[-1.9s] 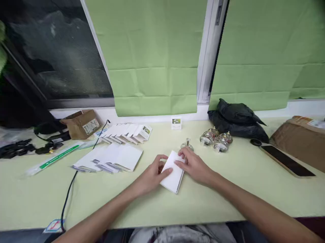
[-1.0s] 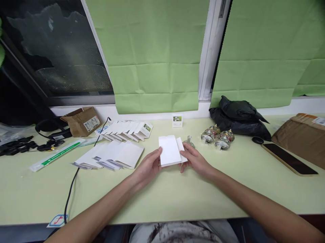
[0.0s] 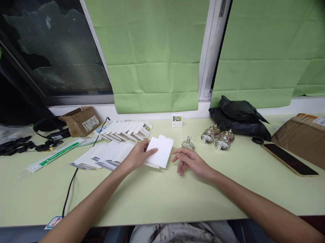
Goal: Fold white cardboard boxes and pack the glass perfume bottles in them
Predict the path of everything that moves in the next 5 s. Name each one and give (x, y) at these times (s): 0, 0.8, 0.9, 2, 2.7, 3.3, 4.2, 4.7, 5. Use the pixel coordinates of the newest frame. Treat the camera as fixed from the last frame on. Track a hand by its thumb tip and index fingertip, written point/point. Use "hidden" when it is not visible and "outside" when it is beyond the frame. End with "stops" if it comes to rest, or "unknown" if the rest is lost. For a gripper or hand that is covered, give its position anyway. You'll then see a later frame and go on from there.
plain white cardboard box: (159, 152) (136, 152) (133, 151) stops
white box with green flower picture: (177, 121) (177, 121) (177, 121) (177, 121) (177, 121) (177, 120) (175, 154) (173, 156) (170, 152)
round glass perfume bottle: (188, 144) (188, 144) (188, 144) (188, 144) (190, 144) (195, 141) stops
left hand: (159, 149)/(155, 146) (137, 163)/(141, 156) (133, 163)/(137, 155) (169, 136)/(165, 130) (174, 121)/(168, 113) (179, 125)/(169, 116) (170, 162)/(171, 158) (178, 168)/(177, 148) (174, 164)/(172, 144)
right hand: (178, 154)/(174, 155) (176, 163)/(173, 164) (175, 164)/(173, 165) (198, 138)/(196, 136) (189, 144)/(187, 134) (197, 138)/(192, 133) (179, 152)/(177, 148) (180, 155)/(176, 150) (186, 152)/(180, 142)

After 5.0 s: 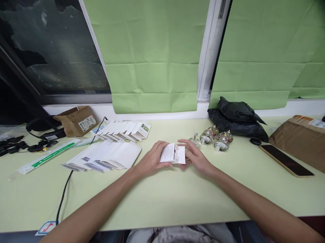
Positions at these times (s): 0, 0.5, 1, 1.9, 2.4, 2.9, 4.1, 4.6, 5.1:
white box with green flower picture: (169, 153) (167, 151) (170, 155) (168, 157) (170, 159) (170, 158) (147, 129) (166, 142) (168, 145)
left hand: (173, 165)/(171, 145) (171, 163)/(168, 143) (172, 167)/(172, 145) (167, 169)/(170, 151) (168, 171)/(173, 153) (167, 168)/(172, 149) (147, 130)/(150, 125) (166, 146)/(176, 143) (169, 155)/(176, 146)
right hand: (184, 153)/(178, 143) (182, 154)/(182, 163) (180, 157)/(180, 159) (180, 158)/(182, 162) (184, 158)/(187, 162) (184, 159)/(187, 152) (196, 148)/(196, 149) (178, 155)/(174, 155) (182, 156)/(178, 151)

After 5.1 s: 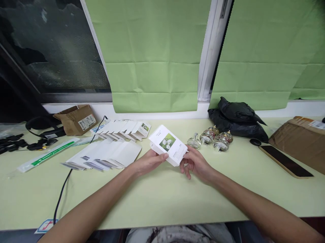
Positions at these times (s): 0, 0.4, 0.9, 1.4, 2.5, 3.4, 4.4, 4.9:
white box with green flower picture: (168, 144) (168, 144) (167, 143) (168, 145) (167, 140) (170, 145) (176, 150) (175, 156)
left hand: (169, 155)/(176, 146) (168, 153)/(174, 143) (165, 147)/(173, 140) (168, 150)/(174, 143) (170, 144)/(169, 140) (167, 142)/(171, 144) (168, 148)/(173, 147) (167, 145)/(169, 151)
right hand: (182, 156)/(178, 151) (182, 154)/(179, 150) (183, 154)/(179, 151) (182, 153)/(178, 150) (180, 158)/(177, 149) (182, 152)/(180, 147) (186, 146)/(184, 152) (187, 144)/(187, 153)

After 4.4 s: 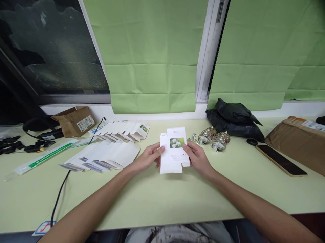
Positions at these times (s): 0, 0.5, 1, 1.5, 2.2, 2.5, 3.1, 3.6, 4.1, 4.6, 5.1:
white box with green flower picture: (174, 150) (173, 156) (161, 132) (150, 129) (148, 128) stops
plain white cardboard box: hidden hidden (178, 156) (178, 156) (178, 156) (178, 156) (178, 156) (183, 157) (183, 165) (181, 173) (153, 168)
left hand: (167, 149)/(171, 147) (165, 145)/(167, 152) (157, 132)/(155, 123) (155, 136)/(157, 133) (153, 136)/(154, 136) (152, 137)/(154, 136) (148, 139)/(151, 138) (177, 154)/(177, 145) (174, 174)/(179, 165) (170, 179)/(177, 172) (149, 161)/(151, 152)
right hand: (184, 146)/(182, 152) (185, 144)/(185, 153) (188, 142)/(186, 142) (184, 147)/(182, 145) (183, 149)/(180, 148) (184, 148)/(181, 148) (184, 148)/(181, 148) (195, 140)/(193, 141) (187, 145)/(185, 148) (176, 164)/(175, 150) (178, 163)/(176, 150)

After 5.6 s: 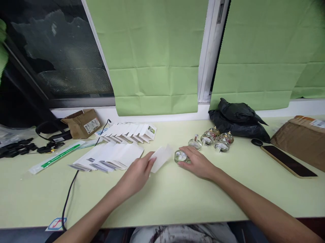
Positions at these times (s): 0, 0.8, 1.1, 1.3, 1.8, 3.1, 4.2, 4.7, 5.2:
plain white cardboard box: (161, 158) (171, 158) (172, 157) (171, 159) (170, 164) (138, 152) (133, 156) stops
left hand: (156, 159)/(159, 155) (167, 165)/(170, 161) (166, 167)/(170, 162) (162, 160)/(167, 158) (165, 160)/(168, 157) (138, 164)/(145, 159) (179, 162)/(177, 147) (181, 162)/(179, 148) (185, 166)/(181, 164)
right hand: (180, 163)/(178, 150) (180, 158)/(177, 160) (181, 157)/(179, 160) (180, 158)/(177, 161) (178, 160)/(173, 160) (184, 153)/(180, 154) (187, 152)/(190, 154) (184, 155)/(190, 157) (179, 158)/(177, 156)

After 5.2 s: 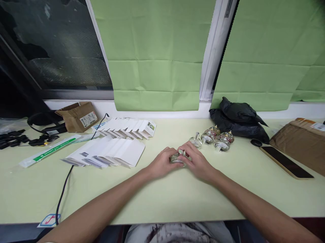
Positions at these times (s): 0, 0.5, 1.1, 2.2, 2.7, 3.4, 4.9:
round glass perfume bottle: (178, 159) (179, 159) (178, 158) (178, 160) (174, 154) (180, 163) (218, 149)
small clear bottle cap: (181, 152) (192, 138) (188, 154) stops
left hand: (185, 165)/(181, 162) (185, 163)/(181, 162) (184, 162)/(180, 160) (184, 164)/(178, 163) (179, 157)/(175, 154) (183, 167)/(181, 166) (180, 161)/(181, 160)
right hand: (180, 156)/(178, 154) (191, 139)/(189, 136) (190, 156)/(187, 154) (196, 138)/(191, 138) (198, 154)/(194, 157) (185, 163)/(186, 159) (218, 142)/(221, 145)

